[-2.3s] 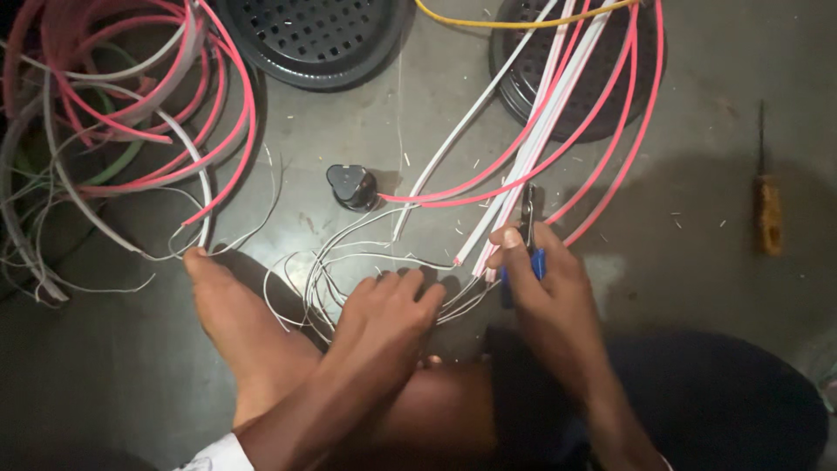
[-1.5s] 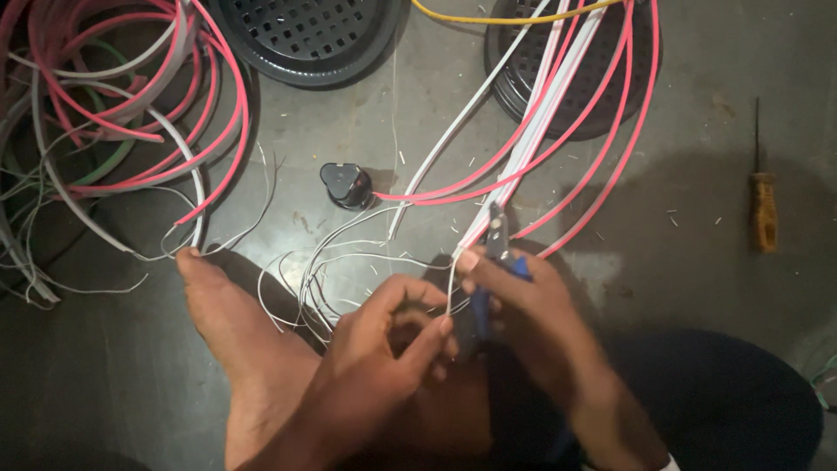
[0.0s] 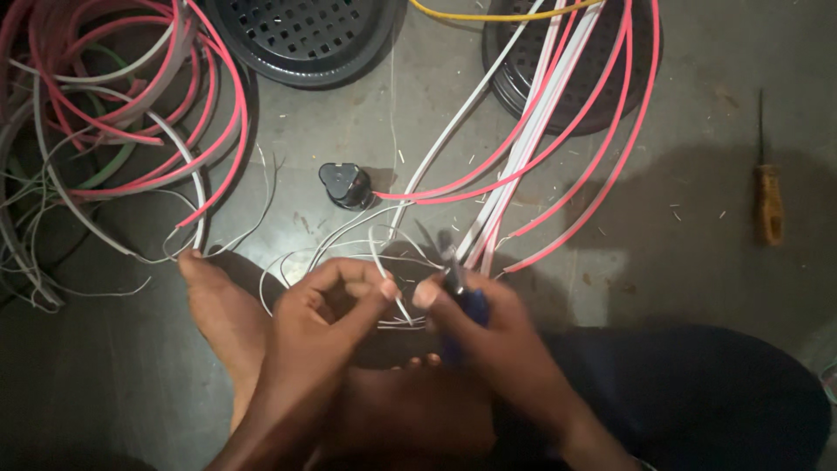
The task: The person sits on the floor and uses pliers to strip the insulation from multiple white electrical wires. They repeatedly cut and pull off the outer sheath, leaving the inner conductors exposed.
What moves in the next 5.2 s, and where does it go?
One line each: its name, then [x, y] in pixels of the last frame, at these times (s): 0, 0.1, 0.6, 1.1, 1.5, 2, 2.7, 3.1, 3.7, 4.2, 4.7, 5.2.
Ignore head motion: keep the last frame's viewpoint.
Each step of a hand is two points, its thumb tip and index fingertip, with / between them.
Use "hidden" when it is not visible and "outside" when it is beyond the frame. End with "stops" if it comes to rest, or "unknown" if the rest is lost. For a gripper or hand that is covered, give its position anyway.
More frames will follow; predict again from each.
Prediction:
blue-handled pliers: [456, 288] [441, 295] [421, 305] [404, 308] [402, 305] [404, 306] [442, 288] [433, 307] [439, 299] [462, 282] [411, 294] [440, 297]
thin white wire: [385, 275] [377, 271] [364, 263] [353, 257] [353, 258] [354, 261] [388, 272] [384, 281] [394, 286] [409, 287] [383, 280] [395, 293]
left hand: [391, 291]/[393, 290] [382, 284]/[382, 285] [372, 278]/[382, 284] [354, 270]/[360, 271] [355, 270]/[362, 272] [358, 270]/[363, 274] [401, 296]/[400, 299] [406, 309]/[385, 305] [391, 315]/[379, 311] [388, 310]/[396, 281] [381, 300]/[379, 279] [397, 311]/[397, 287]
right hand: [420, 297]/[416, 303] [410, 313]/[407, 318] [419, 326]/[418, 309] [403, 328]/[406, 296] [404, 329]/[411, 298] [407, 328]/[414, 302] [413, 307]/[410, 306] [416, 315]/[426, 298] [429, 300]/[443, 289] [433, 295]/[434, 283] [412, 331]/[419, 288] [417, 292]/[409, 290]

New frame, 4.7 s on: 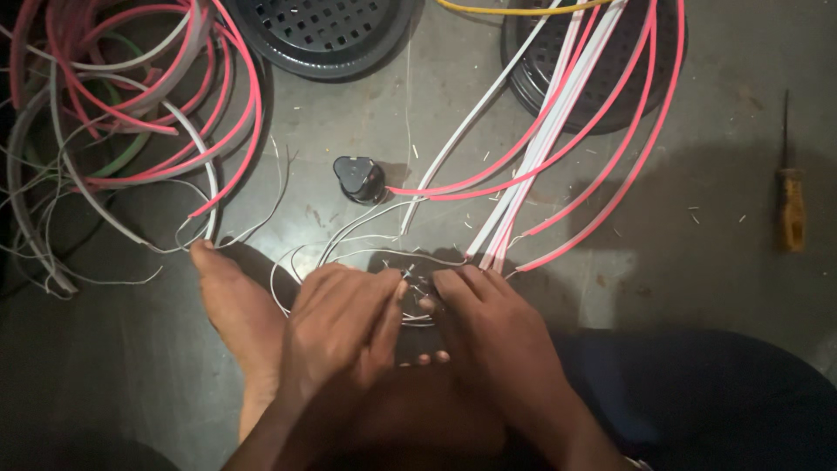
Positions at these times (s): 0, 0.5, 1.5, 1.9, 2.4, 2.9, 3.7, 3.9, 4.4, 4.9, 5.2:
blue-handled pliers: [428, 289] [457, 293] [446, 270] [434, 289] [571, 230] [537, 243] [530, 242] [525, 243] [528, 245] [525, 246] [531, 242]
thin white wire: [400, 275] [411, 287] [408, 275] [406, 270] [382, 251] [382, 251] hidden hidden hidden hidden hidden
bunch of thin white wires: [331, 246] [331, 246] [331, 246] [331, 246] [331, 246] [331, 246] [362, 221] [347, 214] [338, 212] [338, 206] [330, 229]
left hand: [399, 294]/[398, 274] [414, 306]/[415, 282] [401, 330]/[406, 291] [424, 351]/[421, 296] [334, 240]/[277, 188] [288, 255]/[291, 238] [344, 237]/[329, 219] [334, 225]/[338, 229] [318, 214]/[342, 207] [319, 207]/[337, 196] [318, 228]/[300, 196]
right hand: [428, 326]/[435, 283] [433, 287]/[425, 286] [465, 301]/[431, 240] [463, 319]/[444, 279] [548, 216]/[533, 215] [515, 231]/[500, 232] [510, 231]/[495, 234] [506, 237]/[492, 238] [505, 239]/[493, 240] [504, 241]/[493, 238] [507, 235]/[497, 232]

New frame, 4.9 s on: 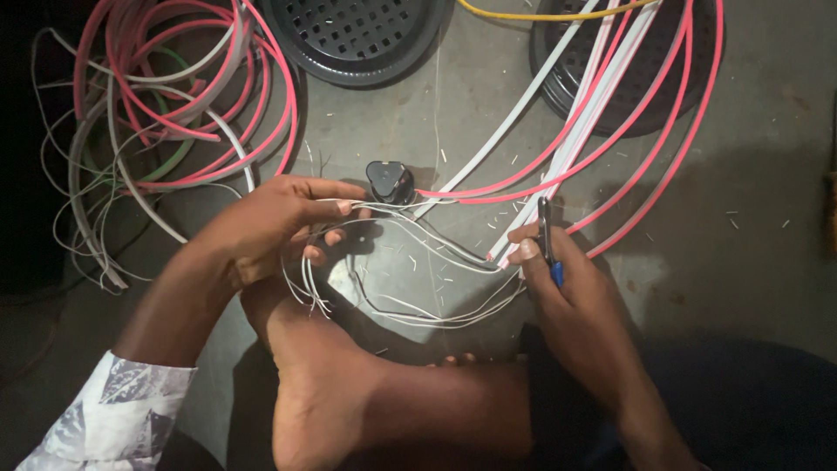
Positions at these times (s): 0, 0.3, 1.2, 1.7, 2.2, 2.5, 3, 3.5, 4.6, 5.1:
blue-handled pliers: [549, 250] [555, 246] [593, 238] [462, 318] [458, 312] [506, 283] [439, 312] [437, 315] [482, 305] [488, 311]
bunch of thin white wires: [364, 208] [357, 232] stops
thin white wire: [438, 318] [438, 318] [439, 314] [432, 269] [436, 266] [457, 272] [408, 257] [407, 257] [421, 271] [443, 283]
left hand: [344, 208]/[362, 197] [344, 229]/[328, 198] [422, 316]/[415, 293] [416, 289]/[420, 269] [417, 287]/[419, 270] [446, 313]/[456, 311] [403, 277]/[413, 276] [402, 277]/[411, 277] [421, 289]/[429, 291] [448, 311]/[442, 292]
right hand: [527, 245]/[516, 242] [531, 239]/[520, 236] [568, 225]/[555, 221] [423, 335]/[420, 323] [425, 329]/[421, 322] [462, 297]/[455, 303] [436, 339]/[446, 305] [436, 337]/[449, 319] [449, 308]/[443, 294] [453, 313]/[459, 303]

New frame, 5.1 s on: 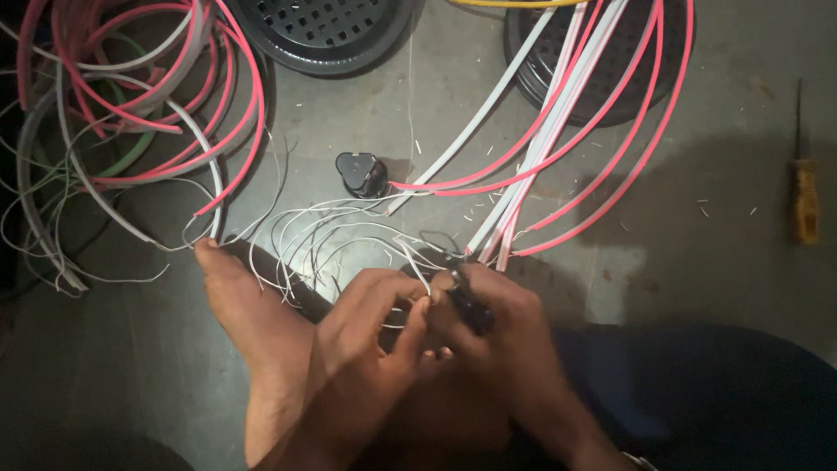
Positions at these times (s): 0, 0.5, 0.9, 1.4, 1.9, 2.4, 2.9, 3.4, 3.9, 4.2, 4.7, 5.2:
blue-handled pliers: [468, 302] [502, 271] [493, 290] [442, 284] [440, 286] [446, 298] [484, 262] [463, 267] [459, 275] [468, 299] [509, 264] [557, 239]
thin white wire: [420, 275] [425, 286] [441, 290] [426, 274] [425, 272] [408, 293] [431, 286] [425, 270] [427, 270] [423, 283] [435, 276] [423, 270]
left hand: [427, 304]/[420, 284] [407, 313]/[404, 291] [418, 307]/[427, 278] [413, 293]/[413, 281] [415, 300]/[416, 281] [433, 307]/[411, 302] [404, 275]/[410, 250] [412, 308]/[425, 283] [415, 301]/[425, 283] [430, 305]/[420, 290] [421, 283]/[406, 290] [368, 256]/[367, 218]
right hand: [433, 305]/[439, 295] [466, 281]/[479, 266] [459, 298]/[456, 287] [456, 323]/[447, 258] [452, 335]/[444, 261] [441, 322]/[451, 310] [481, 271]/[475, 226] [474, 296]/[446, 232] [465, 305]/[442, 255] [456, 323]/[460, 294] [493, 256]/[484, 259] [553, 228]/[542, 198]

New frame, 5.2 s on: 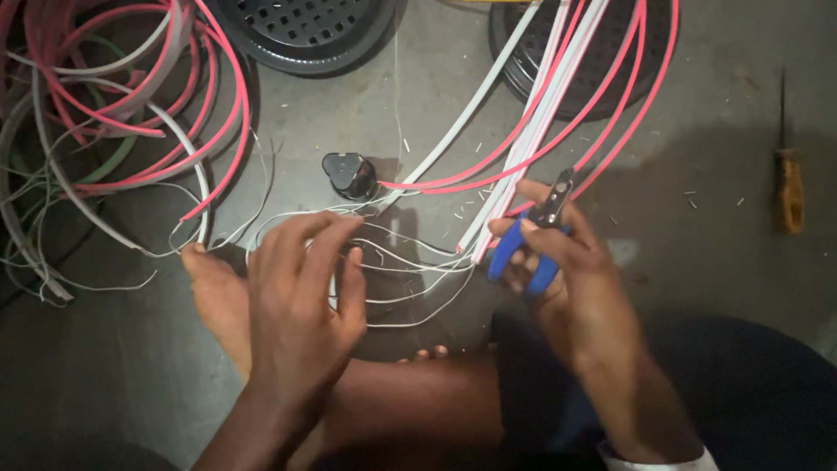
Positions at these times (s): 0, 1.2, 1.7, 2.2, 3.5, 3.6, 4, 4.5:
blue-handled pliers: [540, 233] [532, 227] [541, 221] [430, 300] [412, 296] stops
thin white wire: [405, 324] [405, 324] [384, 301] [377, 293] [363, 262] stops
left hand: [349, 256]/[347, 218] [259, 240]/[256, 228] [361, 314]/[362, 293] [372, 265]/[378, 267] [353, 261]/[361, 264] [353, 261]/[361, 264] [356, 263]/[363, 266] [361, 263]/[369, 267]
right hand: [535, 222]/[524, 192] [523, 219]/[495, 221] [529, 217]/[501, 215] [401, 317]/[396, 322] [428, 338]/[419, 285] [425, 333]/[420, 288] [431, 338]/[425, 283] [423, 333]/[425, 293]

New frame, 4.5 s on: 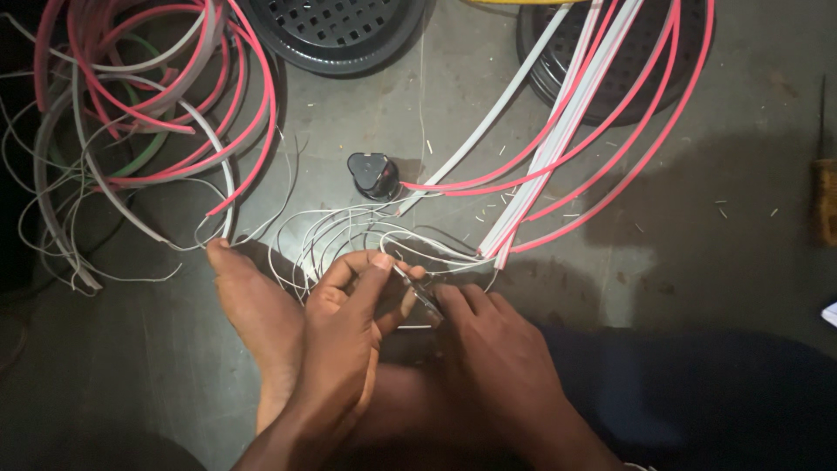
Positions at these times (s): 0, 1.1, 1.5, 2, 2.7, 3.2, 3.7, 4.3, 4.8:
blue-handled pliers: [426, 300] [430, 287] [469, 277] [458, 275] [479, 274] [492, 291] [457, 279] [455, 291] [515, 259]
thin white wire: [391, 262] [386, 256] [430, 268] [428, 265] [455, 271] [451, 288] [420, 267] [421, 280] [424, 275]
left hand: [381, 261]/[389, 266] [367, 256]/[374, 258] [400, 266]/[408, 266] [402, 268]/[408, 267] [369, 285]/[351, 272] [436, 313]/[441, 277] [410, 280]/[409, 280] [421, 290]/[412, 286] [412, 284]/[422, 268]
right hand: [439, 334]/[442, 294] [426, 300]/[441, 295] [438, 283]/[433, 274] [433, 290]/[427, 292] [452, 290]/[453, 293] [466, 310]/[460, 307] [480, 311]/[461, 253] [459, 333]/[464, 286] [495, 265]/[499, 249]

